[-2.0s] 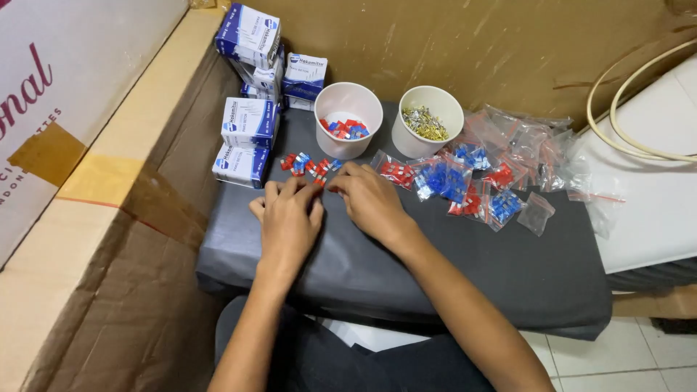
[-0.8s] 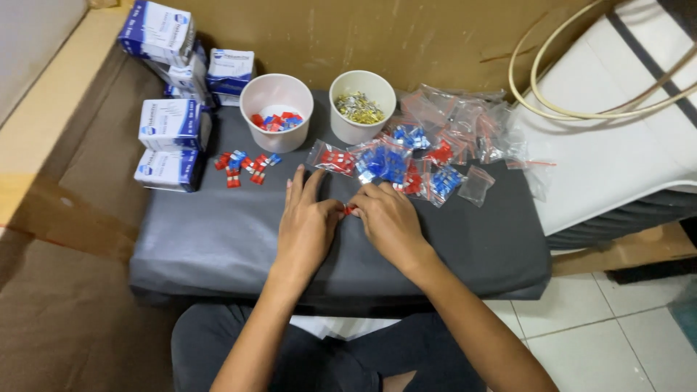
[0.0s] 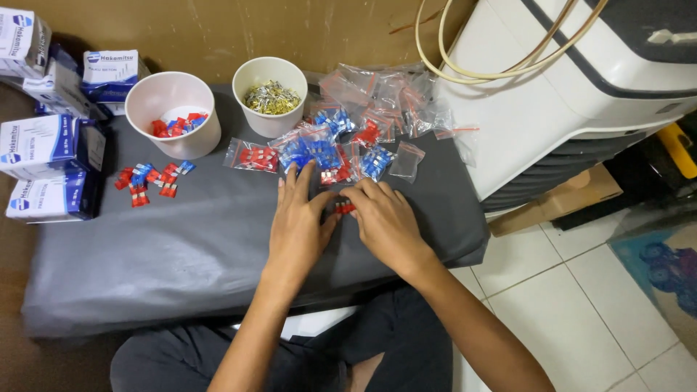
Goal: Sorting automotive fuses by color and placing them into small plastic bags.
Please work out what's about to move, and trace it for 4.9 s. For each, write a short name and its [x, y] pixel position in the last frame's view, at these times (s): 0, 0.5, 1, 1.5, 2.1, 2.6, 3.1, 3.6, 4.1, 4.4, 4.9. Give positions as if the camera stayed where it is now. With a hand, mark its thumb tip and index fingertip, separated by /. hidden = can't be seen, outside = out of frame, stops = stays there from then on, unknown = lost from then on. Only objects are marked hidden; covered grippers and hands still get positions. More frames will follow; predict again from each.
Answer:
small bunch of red fuses: [138, 195] [138, 195] [141, 198] [148, 205] [187, 209] [239, 210] [313, 212] [336, 212] [345, 211] stops
left hand: [337, 219]/[334, 198] [216, 213]/[218, 193] [142, 206]/[141, 189] [151, 207]/[153, 205] [184, 214]/[186, 210] [237, 216]/[238, 210] [310, 219]/[313, 210] [330, 221]/[331, 205] [243, 209]/[235, 195] [184, 205]/[176, 193] [160, 212]/[161, 199]
right hand: [355, 214]/[345, 198] [259, 215]/[250, 197] [179, 205]/[171, 193] [185, 196]/[182, 206] [196, 200]/[200, 206] [246, 205]/[250, 212] [324, 211]/[326, 211] [344, 215]/[343, 207] [261, 206]/[258, 194] [204, 204]/[196, 193] [179, 190]/[175, 193]

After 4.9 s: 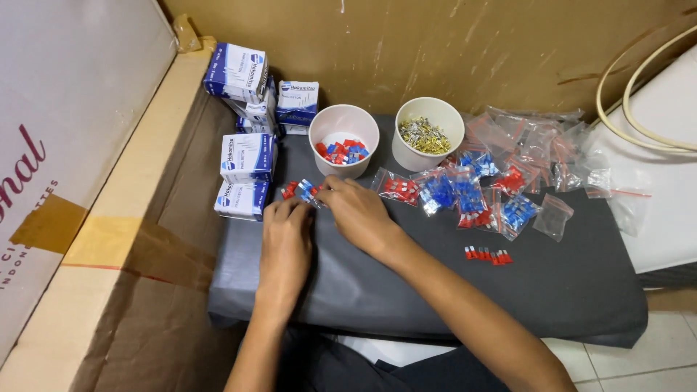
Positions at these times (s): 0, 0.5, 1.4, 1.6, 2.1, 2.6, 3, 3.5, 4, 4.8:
small bunch of red fuses: hidden [318, 217] [334, 223] [333, 229] [366, 239] [439, 251] [459, 258] [471, 253] stops
small bunch of red fuses: hidden hidden [322, 192] [322, 192] [322, 192] [322, 192] [322, 192] [322, 192] [319, 189] [321, 207]
left hand: [309, 221]/[312, 209] [315, 221]/[311, 216] [330, 234]/[329, 228] [329, 236]/[319, 228] [367, 247]/[362, 239] [441, 262]/[435, 249] [454, 264]/[451, 247] [354, 230]/[356, 223] [322, 216]/[320, 201] [312, 213]/[313, 204]
right hand: [330, 206]/[326, 207] [329, 212]/[332, 213] [346, 222]/[344, 226] [355, 226]/[351, 230] [375, 237]/[375, 244] [450, 254]/[444, 242] [467, 257]/[459, 243] [390, 232]/[382, 222] [341, 208]/[324, 190] [335, 201]/[327, 207]

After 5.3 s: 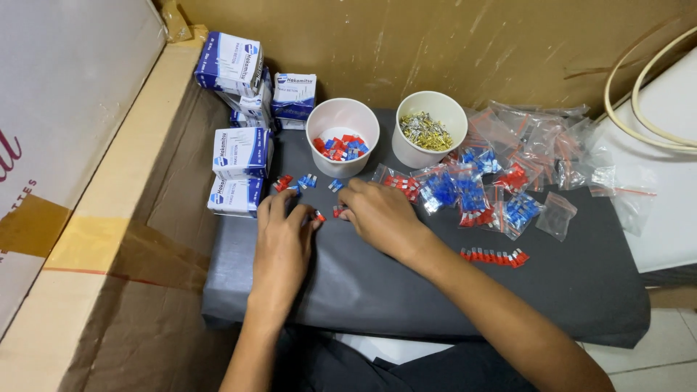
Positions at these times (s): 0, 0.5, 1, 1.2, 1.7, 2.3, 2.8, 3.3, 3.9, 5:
small bunch of red fuses: [517, 258] [517, 258] [517, 258] [517, 258] [510, 261] [506, 258] stops
small bunch of red fuses: [329, 216] [344, 226] [411, 250] [440, 255] [450, 255] [452, 256] [461, 254] stops
small bunch of red fuses: [283, 183] [283, 183] [283, 183] [283, 183] [283, 183] [283, 183] [283, 183] [300, 188] [320, 194] [352, 216]
left hand: [316, 222]/[311, 216] [336, 234]/[335, 230] [407, 257]/[409, 253] [434, 264]/[436, 260] [447, 269]/[451, 258] [421, 252]/[422, 242] [325, 230]/[324, 208] [314, 215]/[308, 184] [306, 209]/[313, 186] [334, 208]/[337, 204]
right hand: [346, 216]/[346, 210] [353, 229]/[355, 228] [421, 256]/[424, 253] [451, 265]/[452, 258] [512, 265]/[511, 242] [473, 259]/[464, 242] [351, 216]/[335, 203] [337, 195]/[307, 176] [336, 204]/[324, 198] [355, 223]/[353, 215]

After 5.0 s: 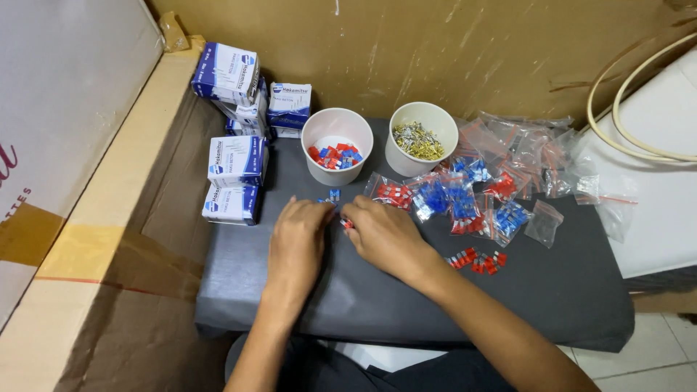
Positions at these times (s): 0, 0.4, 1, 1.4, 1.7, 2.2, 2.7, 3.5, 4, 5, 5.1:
small bunch of red fuses: [494, 261] [494, 261] [494, 261] [466, 260] [485, 262] [474, 260] [468, 259] [464, 261] [461, 263] [461, 263] hidden
small bunch of red fuses: [481, 265] [481, 265] [481, 265] [481, 265] [481, 265] [473, 273] [472, 272] [465, 270] [461, 269] [461, 269] hidden
small bunch of red fuses: [467, 256] [467, 256] [467, 256] [467, 256] [467, 256] [466, 255] [464, 252] [455, 255] [450, 258] [450, 258] hidden
small bunch of red fuses: [347, 223] [351, 235] [397, 252] [441, 259] [444, 260] [452, 265] [460, 269] [457, 267] [455, 266] [455, 266] hidden
small clear zip bag: hidden hidden hidden hidden hidden hidden hidden hidden [497, 145] [472, 211] [463, 219]
left hand: [330, 215]/[333, 211] [344, 248]/[341, 235] [391, 262]/[392, 253] [438, 264]/[452, 243] [451, 280]/[450, 250] [461, 288]/[459, 260] [465, 288]/[467, 262] [504, 238]/[504, 222] [506, 188]/[502, 160] [469, 201]/[478, 198] [459, 212]/[464, 209]
right hand: [351, 230]/[349, 222] [365, 239]/[360, 234] [411, 258]/[410, 260] [480, 269]/[478, 251] [501, 286]/[500, 252] [494, 279]/[488, 257] [487, 275]/[483, 259] [522, 230]/[515, 215] [519, 186]/[508, 170] [489, 248]/[477, 228] [474, 255]/[463, 235]

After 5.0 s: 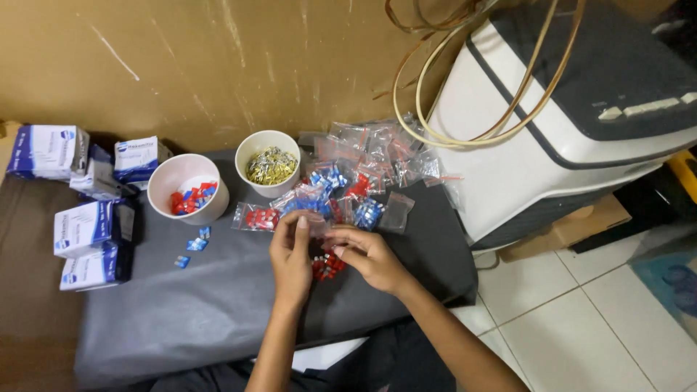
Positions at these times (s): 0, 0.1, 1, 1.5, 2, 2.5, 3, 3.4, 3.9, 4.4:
small clear zip bag: [310, 223] [307, 231] [304, 247] [300, 251] [299, 249] [300, 238] [303, 241] [300, 242] [295, 236] [295, 237]
left hand: [300, 217]/[311, 212] [297, 227]/[304, 223] [306, 247]/[308, 244] [313, 255]/[307, 228] [308, 250]/[304, 230] [308, 247]/[298, 226] [313, 249]/[303, 228] [310, 250]/[305, 228] [297, 242]/[298, 222] [298, 242]/[298, 223]
right hand: [334, 251]/[322, 236] [324, 260]/[316, 243] [317, 251]/[312, 244] [326, 251]/[313, 249] [325, 251]/[296, 244] [338, 274]/[335, 254] [328, 250]/[322, 248] [308, 240]/[303, 237] [307, 263]/[309, 247] [310, 268]/[316, 264]

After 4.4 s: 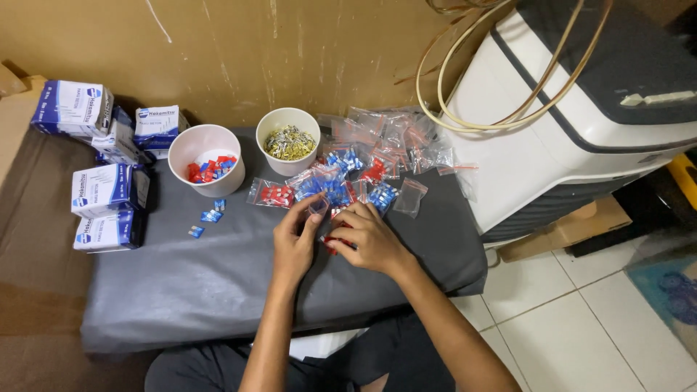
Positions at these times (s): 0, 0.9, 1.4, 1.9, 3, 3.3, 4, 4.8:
small clear zip bag: [316, 209] [338, 221] [335, 220] [317, 199] [333, 216] [331, 218] [330, 212] [322, 209]
left hand: [318, 214]/[320, 196] [340, 229]/[340, 211] [338, 226]/[339, 207] [322, 197]/[324, 178] [343, 226]/[340, 205] [342, 224]/[340, 204] [333, 214]/[336, 203] [325, 210]/[328, 197]
right hand: [327, 242]/[333, 239] [354, 213]/[346, 210] [348, 216]/[340, 210] [330, 241]/[330, 232] [349, 208]/[351, 205] [348, 207]/[345, 204] [354, 207]/[341, 201] [345, 225]/[345, 217]

